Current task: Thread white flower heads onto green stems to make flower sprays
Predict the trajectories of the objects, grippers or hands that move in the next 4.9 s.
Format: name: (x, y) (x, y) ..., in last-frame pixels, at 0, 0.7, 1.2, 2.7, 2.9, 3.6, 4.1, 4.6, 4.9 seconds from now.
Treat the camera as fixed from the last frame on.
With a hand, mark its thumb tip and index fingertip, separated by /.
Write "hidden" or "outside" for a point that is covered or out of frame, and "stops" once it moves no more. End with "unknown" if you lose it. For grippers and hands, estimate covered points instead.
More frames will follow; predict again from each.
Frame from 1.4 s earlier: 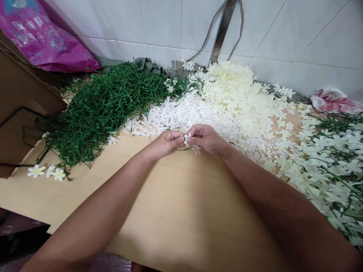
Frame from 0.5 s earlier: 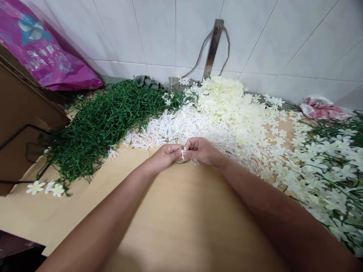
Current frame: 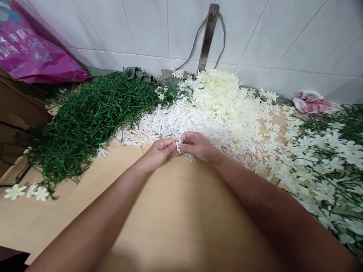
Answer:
green stem with white flowers: (180, 154) (176, 146) (180, 158) (146, 156) stops
white flower head: hidden hidden hidden (217, 114) (208, 119) (205, 117) (219, 110) stops
left hand: (185, 145)/(173, 155) (175, 134)/(172, 143) (186, 146)/(181, 157) (201, 128)/(200, 124) (204, 127)/(202, 126) (200, 111)/(199, 120) (214, 111)/(212, 115) (217, 114)/(216, 118) (210, 110)/(207, 115)
right hand: (176, 151)/(181, 146) (188, 154)/(187, 145) (212, 126)/(212, 127) (215, 114)/(215, 115) (209, 124)/(209, 119) (204, 120)/(207, 121) (220, 107)/(225, 108) (214, 110)/(219, 108) (216, 110)/(220, 110)

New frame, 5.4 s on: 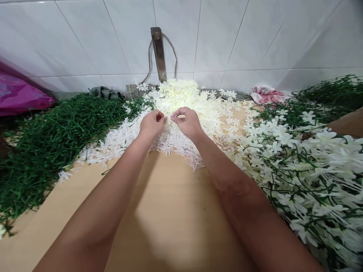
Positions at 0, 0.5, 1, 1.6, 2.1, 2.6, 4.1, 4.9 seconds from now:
green stem with white flowers: (105, 172) (105, 172) (105, 172) (105, 172) (105, 172) (112, 174) (142, 161) (140, 164)
white flower head: (169, 119) (161, 124) (158, 128) (156, 129) (155, 130) (155, 134) (144, 150) (143, 154)
left hand: (166, 118)/(164, 120) (159, 124)/(158, 125) (156, 128)/(154, 128) (152, 129)/(152, 129) (156, 130)/(153, 131) (117, 154)/(122, 154) (146, 149)/(141, 155) (146, 152)/(139, 157)
right hand: (171, 117)/(172, 118) (164, 123)/(163, 125) (161, 126)/(161, 128) (156, 129)/(160, 128) (151, 130)/(160, 128) (148, 134)/(158, 128) (142, 149)/(150, 148) (138, 157)/(149, 153)

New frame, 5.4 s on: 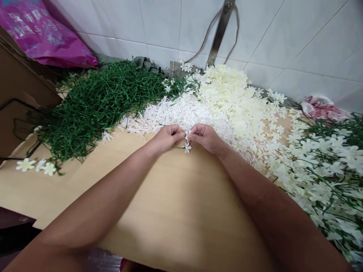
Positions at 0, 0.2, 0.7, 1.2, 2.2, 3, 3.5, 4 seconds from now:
left hand: (189, 135)/(181, 138) (187, 137)/(181, 139) (185, 138)/(182, 140) (193, 134)/(182, 140) (193, 134)/(182, 141) (191, 133)/(182, 140) (189, 128)/(180, 139) (189, 131)/(185, 142)
right hand: (185, 139)/(191, 136) (185, 141)/(190, 137) (185, 143)/(191, 140) (187, 138)/(191, 135) (187, 136)/(191, 134) (184, 137)/(189, 136) (182, 140)/(190, 135) outside/(356, 48)

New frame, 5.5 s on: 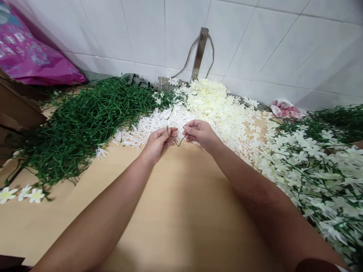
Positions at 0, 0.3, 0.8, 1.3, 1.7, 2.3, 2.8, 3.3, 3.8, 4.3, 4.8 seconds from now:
V-shaped green stem: (177, 144) (182, 148) (183, 167) (180, 185) (202, 156) (203, 170) (199, 184) stops
white flower head: hidden hidden hidden hidden hidden (207, 118) (176, 131) (170, 131) (171, 133) (171, 135) (168, 134)
left hand: (174, 127)/(177, 130) (178, 130)/(177, 135) (193, 143)/(192, 153) (200, 168)/(198, 174) (196, 168)/(195, 171) (186, 163)/(188, 168) (172, 125)/(173, 132) (170, 131)/(166, 131) stops
right hand: (180, 127)/(187, 129) (185, 129)/(190, 131) (178, 124)/(177, 123) (217, 103)/(215, 100) (205, 120)/(208, 118) (208, 118)/(208, 120) (177, 127)/(177, 131) (174, 133)/(172, 129) (171, 131)/(171, 131) (173, 130)/(173, 133) (171, 136)/(172, 137)

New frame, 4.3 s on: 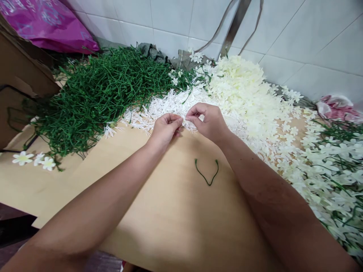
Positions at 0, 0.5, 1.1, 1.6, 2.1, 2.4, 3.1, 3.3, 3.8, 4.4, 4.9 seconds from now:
right hand: (188, 117)/(188, 120) (185, 123)/(185, 125) (186, 122)/(186, 121) (186, 121)/(187, 120) (189, 119)/(190, 122) (189, 120)/(189, 125) (187, 120)/(188, 121) (188, 120)/(188, 122) (187, 120)/(189, 123) (186, 123)/(188, 124) (181, 126)/(190, 121)

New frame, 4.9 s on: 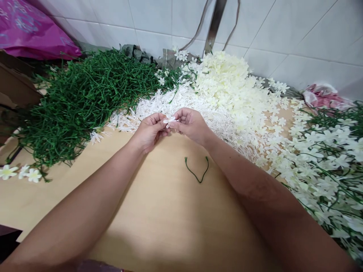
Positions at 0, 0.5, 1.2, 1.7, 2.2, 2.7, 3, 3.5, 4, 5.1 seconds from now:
V-shaped green stem: (200, 181) (200, 181) (200, 181) (200, 181) (200, 181) (187, 174) (177, 163) (172, 163) (169, 164) (167, 170)
white flower head: (169, 122) (170, 124) (169, 122) (172, 125) (178, 131) (196, 145) (195, 142) (193, 142) (191, 145) (190, 156)
left hand: (174, 121)/(166, 121) (177, 123)/(168, 126) (173, 123)/(168, 125) (172, 123)/(167, 126) (175, 129)/(170, 135) (185, 156)/(183, 158) (186, 147)/(184, 142) (191, 146)/(186, 144) (187, 148)/(186, 148) (188, 155)/(184, 157)
right hand: (164, 126)/(176, 120) (166, 125)/(175, 123) (164, 126)/(173, 121) (167, 129)/(178, 133) (175, 134)/(184, 131) (195, 151)/(198, 145) (198, 145)/(200, 143) (196, 143)/(198, 142) (190, 148)/(196, 146) (187, 158)/(193, 155)

